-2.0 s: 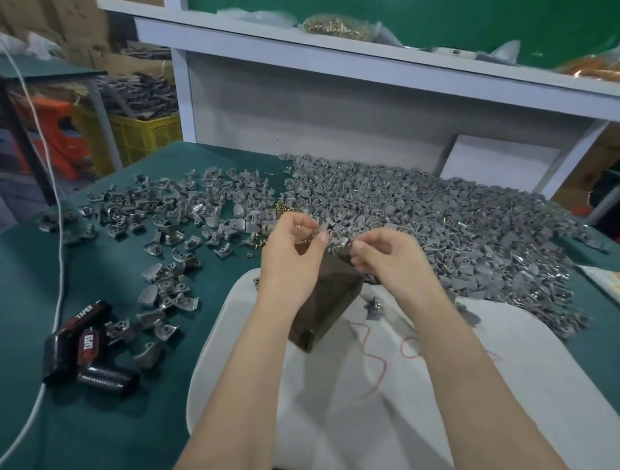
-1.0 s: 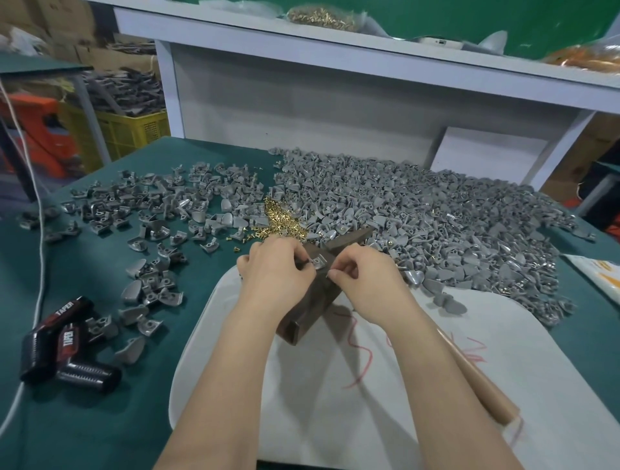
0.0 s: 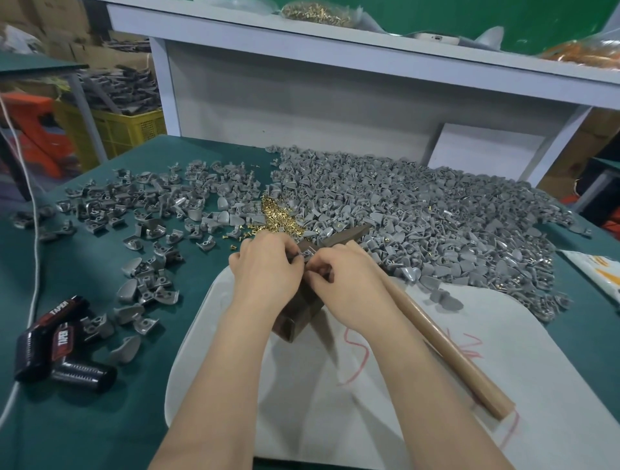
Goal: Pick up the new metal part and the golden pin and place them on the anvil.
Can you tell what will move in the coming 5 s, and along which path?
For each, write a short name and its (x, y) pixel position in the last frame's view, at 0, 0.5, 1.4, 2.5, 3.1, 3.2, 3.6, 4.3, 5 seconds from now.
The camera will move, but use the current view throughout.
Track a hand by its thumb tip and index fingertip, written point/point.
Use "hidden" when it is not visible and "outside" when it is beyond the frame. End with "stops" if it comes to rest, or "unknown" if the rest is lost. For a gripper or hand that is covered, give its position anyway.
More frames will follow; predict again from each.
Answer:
small grey metal part: (306, 258) (307, 257) (328, 238) (315, 260) stops
left hand: (296, 250)/(301, 252) (297, 251)/(302, 252) (323, 242)/(327, 245) (311, 259)/(311, 258) (307, 257)/(311, 259) (307, 257)/(310, 257) (306, 258)/(311, 257) (309, 256)/(310, 258) (305, 258)/(313, 262)
right hand: (306, 269)/(304, 270) (304, 271)/(305, 271) (329, 243)/(331, 232) (319, 252)/(314, 253) (320, 248)/(316, 254) (320, 248)/(316, 253) (318, 246)/(317, 253) (326, 247)/(314, 247) (318, 255)/(315, 254)

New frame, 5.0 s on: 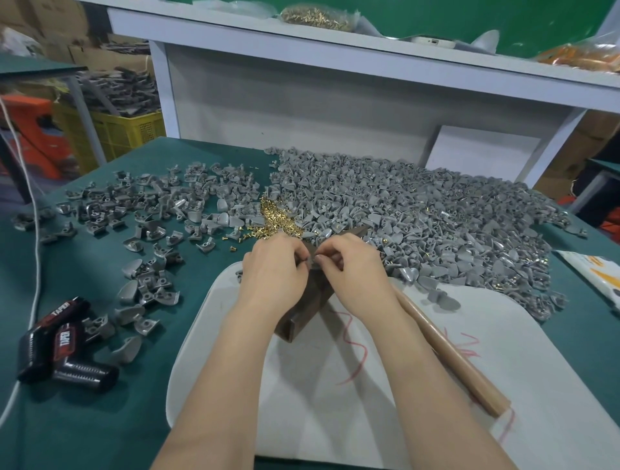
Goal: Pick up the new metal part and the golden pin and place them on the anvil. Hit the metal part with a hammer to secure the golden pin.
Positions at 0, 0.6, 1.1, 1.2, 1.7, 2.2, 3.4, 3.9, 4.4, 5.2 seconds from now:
wooden-handled hammer: (418, 318) (418, 318) (418, 318) (418, 318) (418, 318) (418, 318) (418, 318) (376, 258) (383, 247) (373, 269)
right hand: (317, 256)/(314, 255) (319, 255)/(316, 258) (318, 249)/(315, 252) (322, 250)/(316, 252) (319, 249)/(315, 255) (319, 254)/(316, 254) (346, 240)/(345, 235) (372, 268)/(379, 273) (370, 251)/(369, 218) (360, 265)/(355, 232)

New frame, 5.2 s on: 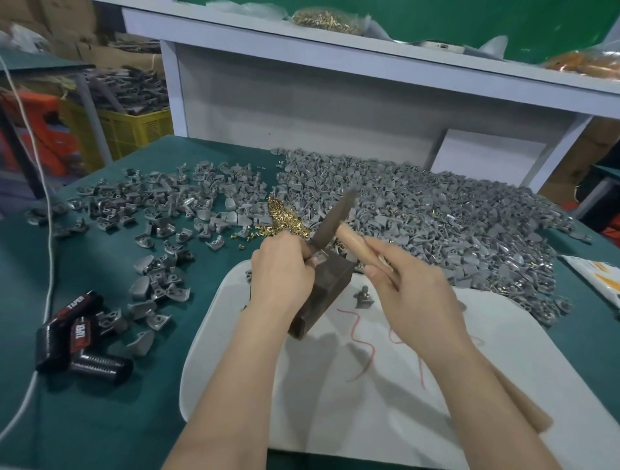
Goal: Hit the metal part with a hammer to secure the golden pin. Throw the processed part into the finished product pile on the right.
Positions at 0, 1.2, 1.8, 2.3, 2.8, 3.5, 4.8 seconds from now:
wooden-handled hammer: (387, 268) (372, 252) (351, 242) (383, 254) (395, 263) (392, 270) (432, 320)
small grey metal part: (318, 259) (331, 256) (335, 259) (314, 254) (299, 247) (301, 250) hidden
left hand: (312, 254)/(311, 259) (316, 249)/(333, 247) (333, 265)/(347, 253) (319, 256)/(321, 248) (302, 248)/(302, 241) (298, 248)/(302, 244) (282, 216)/(280, 206)
right hand: (369, 265)/(364, 232) (343, 262)/(337, 236) (343, 264)/(335, 260) (367, 257)/(354, 235) (369, 263)/(357, 228) (358, 264)/(335, 228) (310, 243)/(303, 240)

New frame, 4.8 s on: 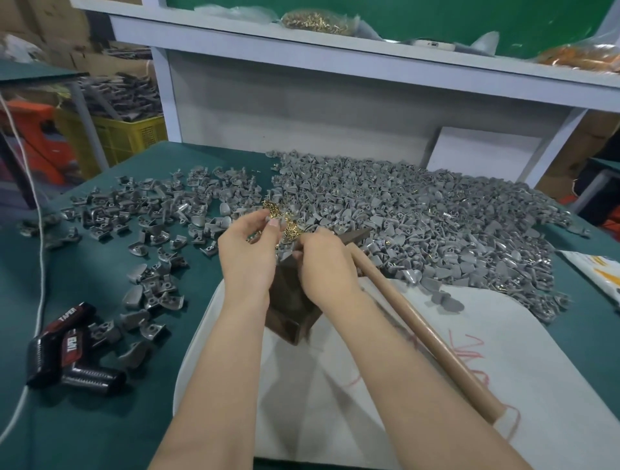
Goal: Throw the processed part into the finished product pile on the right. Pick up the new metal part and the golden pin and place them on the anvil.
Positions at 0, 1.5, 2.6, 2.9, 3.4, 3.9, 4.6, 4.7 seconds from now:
left hand: (274, 220)/(272, 210) (315, 257)/(323, 256) (316, 259)/(317, 261) stops
right hand: (304, 246)/(298, 243) (328, 251)/(326, 249) (325, 253)/(324, 258) (325, 253)/(323, 255) (339, 248)/(325, 245) (323, 254)/(320, 256) (325, 257)/(324, 261) (323, 256)/(323, 261)

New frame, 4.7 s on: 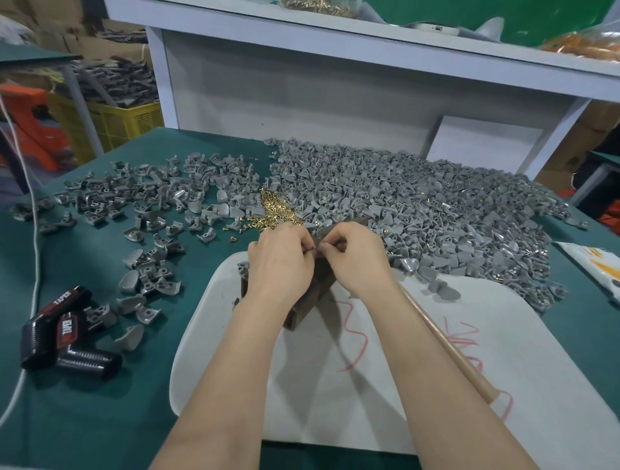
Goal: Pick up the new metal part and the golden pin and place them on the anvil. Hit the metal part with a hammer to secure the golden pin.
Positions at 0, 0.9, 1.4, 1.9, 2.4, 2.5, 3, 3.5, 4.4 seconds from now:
wooden-handled hammer: (419, 309) (394, 289) (383, 281) (409, 243) (393, 261) (403, 239) (388, 267) (391, 258) (414, 259)
right hand: (321, 244)/(320, 248) (322, 243)/(318, 248) (361, 257)/(375, 279) (388, 241)/(381, 194) (368, 251)/(342, 215) (389, 234)/(373, 191) (369, 258)/(346, 222) (372, 251)/(358, 218) (393, 263)/(390, 241)

